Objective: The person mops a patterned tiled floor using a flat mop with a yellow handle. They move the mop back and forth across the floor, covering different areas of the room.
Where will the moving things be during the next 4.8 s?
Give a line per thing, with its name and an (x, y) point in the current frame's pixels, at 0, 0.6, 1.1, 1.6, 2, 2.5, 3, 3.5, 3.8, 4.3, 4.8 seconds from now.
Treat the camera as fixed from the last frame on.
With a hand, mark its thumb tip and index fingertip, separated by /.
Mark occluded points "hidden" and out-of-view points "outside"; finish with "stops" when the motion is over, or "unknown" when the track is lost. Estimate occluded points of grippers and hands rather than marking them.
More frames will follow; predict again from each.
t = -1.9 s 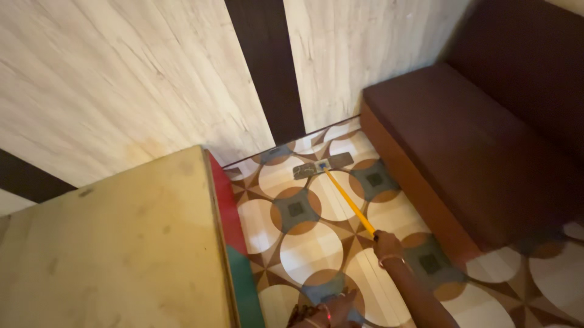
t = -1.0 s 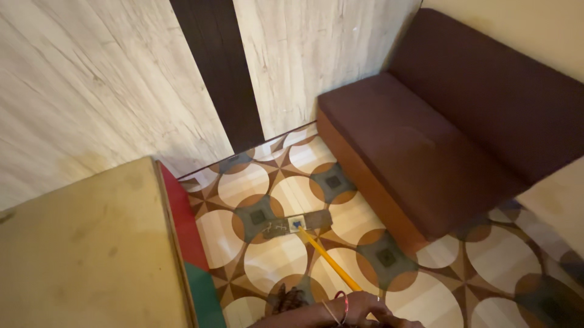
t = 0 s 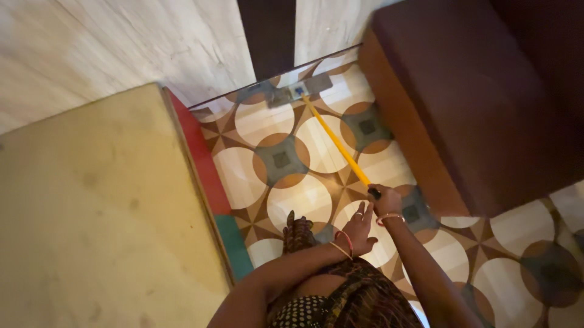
flat mop with yellow handle: (332, 137) (330, 165) (368, 290) (360, 275) (326, 191) (306, 141) (322, 204) (346, 312) (341, 301) (288, 215) (253, 165)
left hand: (376, 242)/(369, 203) (378, 265)/(374, 219) outside outside (373, 257)/(384, 237) (344, 200)/(351, 188) (382, 279)/(390, 255) outside outside (366, 270)/(376, 248) (306, 230)/(318, 204)
right hand: (369, 196)/(371, 188) (369, 228)/(372, 224) outside outside (369, 255)/(373, 252) (340, 202)/(342, 201) (378, 281)/(382, 276) outside outside (358, 289)/(364, 280) (303, 231)/(307, 226)

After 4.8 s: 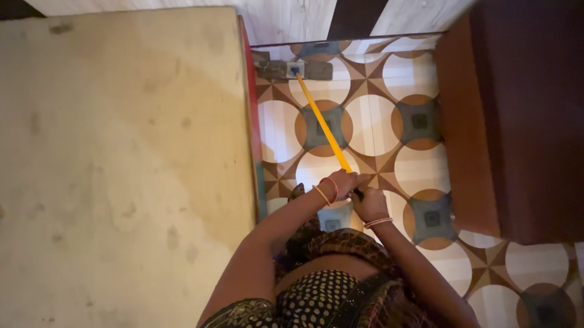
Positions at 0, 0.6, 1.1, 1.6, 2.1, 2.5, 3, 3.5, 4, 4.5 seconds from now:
flat mop with yellow handle: (319, 117) (353, 193) (381, 302) (378, 268) (356, 153) (354, 138) (392, 247) outside outside (447, 216)
left hand: (350, 196)/(370, 175) (418, 287)/(430, 270) outside outside (370, 227)/(384, 208) (376, 219)/(386, 202) outside outside outside (402, 281)/(423, 266)
right hand: (351, 195)/(356, 191) (414, 287)/(416, 284) outside outside (370, 224)/(373, 219) (374, 215)/(378, 208) outside outside outside (411, 285)/(416, 276)

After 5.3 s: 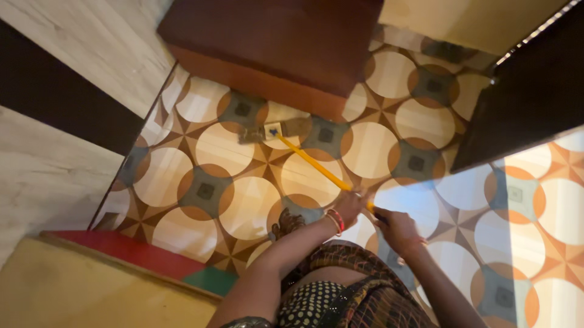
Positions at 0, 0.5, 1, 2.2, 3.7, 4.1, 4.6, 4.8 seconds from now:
flat mop with yellow handle: (314, 163) (402, 257) (414, 251) (389, 142) (412, 236) (421, 158) (428, 122) (424, 136)
left hand: (356, 213)/(370, 193) outside outside (388, 221)/(405, 198) outside/(433, 325) (415, 244)/(432, 217) (403, 217)/(406, 193) (405, 231)/(412, 205)
right hand: (375, 222)/(373, 209) outside outside (402, 216)/(405, 203) outside (421, 222)/(426, 219) (424, 175)/(431, 168) (420, 198)/(428, 189)

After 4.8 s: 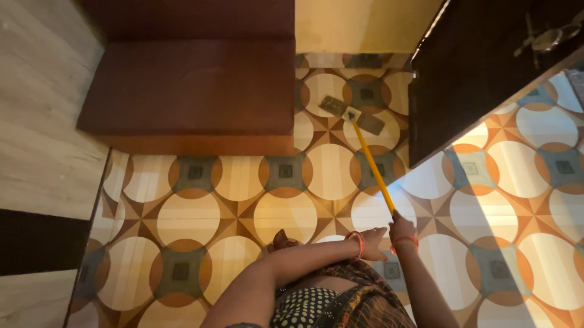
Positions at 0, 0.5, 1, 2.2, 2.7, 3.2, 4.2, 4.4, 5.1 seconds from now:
flat mop with yellow handle: (370, 159) (397, 260) (391, 278) (373, 134) (371, 209) (377, 276) (371, 119) (375, 89) (378, 132)
left hand: (386, 261)/(384, 230) outside outside (373, 241)/(369, 217) (397, 317)/(404, 272) outside (379, 211)/(372, 185) (367, 187)/(360, 170) (371, 225)/(367, 201)
right hand: (389, 221)/(392, 209) outside outside (378, 187)/(384, 181) (387, 291)/(391, 278) outside (385, 167)/(388, 166) (391, 124)/(392, 127) (388, 194)/(393, 183)

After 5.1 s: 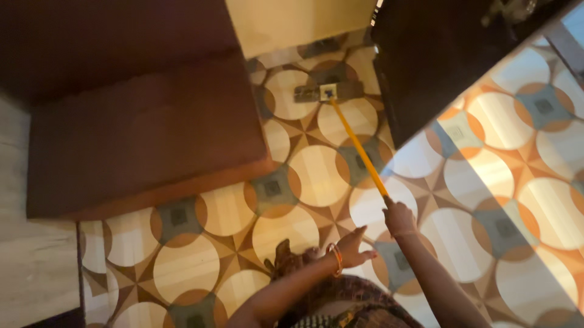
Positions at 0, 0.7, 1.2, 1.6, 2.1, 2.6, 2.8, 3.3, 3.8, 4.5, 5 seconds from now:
flat mop with yellow handle: (357, 144) (414, 308) (386, 230) (367, 152) (390, 189) outside outside outside (553, 261) (519, 315) outside
left hand: (376, 256)/(365, 225) outside outside/(413, 307) (385, 251)/(376, 212) (391, 261)/(386, 217) outside outside outside outside outside outside
right hand: (384, 210)/(386, 196) outside (425, 318)/(424, 308) (392, 217)/(394, 207) (427, 279)/(426, 263) outside outside outside (522, 324)/(537, 322) outside outside

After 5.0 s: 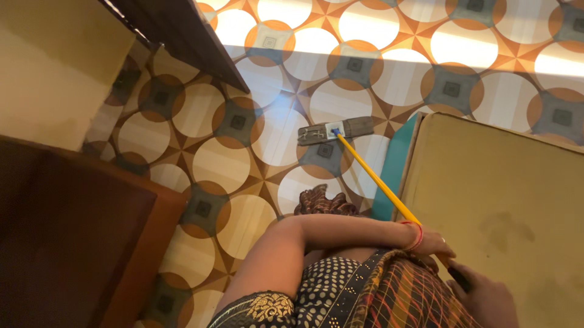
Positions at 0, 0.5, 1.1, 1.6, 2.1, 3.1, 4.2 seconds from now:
flat mop with yellow handle: (379, 182) (355, 133) (313, 35) (316, 56) (357, 158) (294, 78) (338, 136)
left hand: (434, 271)/(451, 255) (407, 219)/(413, 181) (334, 165)/(328, 137) (345, 166)/(341, 142) (408, 216)/(414, 193) (357, 158)/(342, 125) (398, 216)/(398, 186)
right hand: (449, 283)/(454, 262) (405, 205)/(407, 195) (337, 81)/(340, 69) (349, 111)/(350, 101) (422, 222)/(421, 207) (339, 120)/(341, 112) (408, 209)/(404, 192)

